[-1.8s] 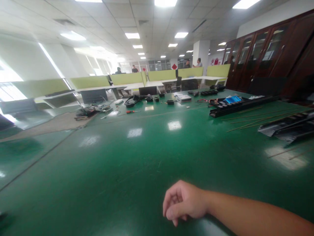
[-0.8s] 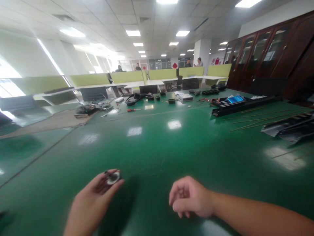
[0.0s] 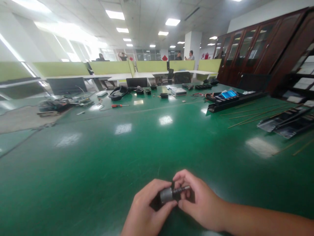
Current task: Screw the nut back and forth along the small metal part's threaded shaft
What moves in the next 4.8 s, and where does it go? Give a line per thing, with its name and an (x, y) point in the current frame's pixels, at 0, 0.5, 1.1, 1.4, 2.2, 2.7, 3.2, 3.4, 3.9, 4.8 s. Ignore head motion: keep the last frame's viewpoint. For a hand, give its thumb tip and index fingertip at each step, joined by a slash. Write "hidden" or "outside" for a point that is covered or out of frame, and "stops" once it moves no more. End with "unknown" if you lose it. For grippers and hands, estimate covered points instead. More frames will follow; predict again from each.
right hand: (182, 205)/(173, 186) (178, 204)/(174, 196) (177, 203)/(176, 200) (177, 201)/(177, 199) (177, 201)/(176, 197) (176, 202)/(177, 199) (177, 201)/(177, 198) (178, 200)/(177, 197) stops

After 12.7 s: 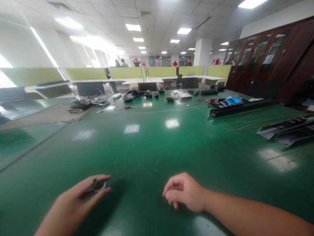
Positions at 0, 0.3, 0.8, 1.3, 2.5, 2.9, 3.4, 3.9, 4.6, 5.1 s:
small cylindrical metal part with threaded shaft: hidden (152, 177) (158, 177) (160, 185) (162, 189) (162, 190) (161, 191) (160, 190) stops
right hand: (164, 197)/(165, 196) (169, 189)/(169, 172) (169, 188)/(169, 167) (169, 197)/(165, 182) (167, 193)/(164, 189) stops

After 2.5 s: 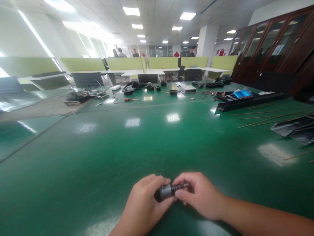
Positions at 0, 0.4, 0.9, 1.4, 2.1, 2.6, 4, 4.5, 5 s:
left hand: (171, 195)/(171, 188) (172, 196)/(172, 189) (170, 197)/(171, 189) (169, 195)/(169, 187) (168, 195)/(170, 187) (169, 195)/(170, 186) (167, 193)/(168, 184) stops
right hand: (176, 195)/(172, 190) (177, 197)/(173, 192) (177, 197)/(173, 193) (177, 195)/(173, 192) (176, 195)/(173, 192) (176, 196)/(173, 192) (177, 192)/(176, 189) stops

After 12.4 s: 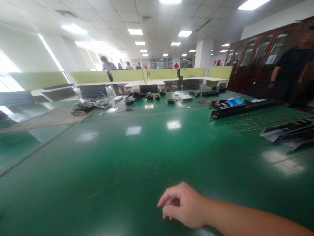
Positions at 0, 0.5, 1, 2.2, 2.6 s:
small cylindrical metal part with threaded shaft: hidden (84, 191) (162, 188) (162, 192) (162, 192)
right hand: (163, 214)/(157, 210) (165, 208)/(162, 206) (174, 193)/(170, 172) (169, 195)/(165, 192) (168, 195)/(166, 192)

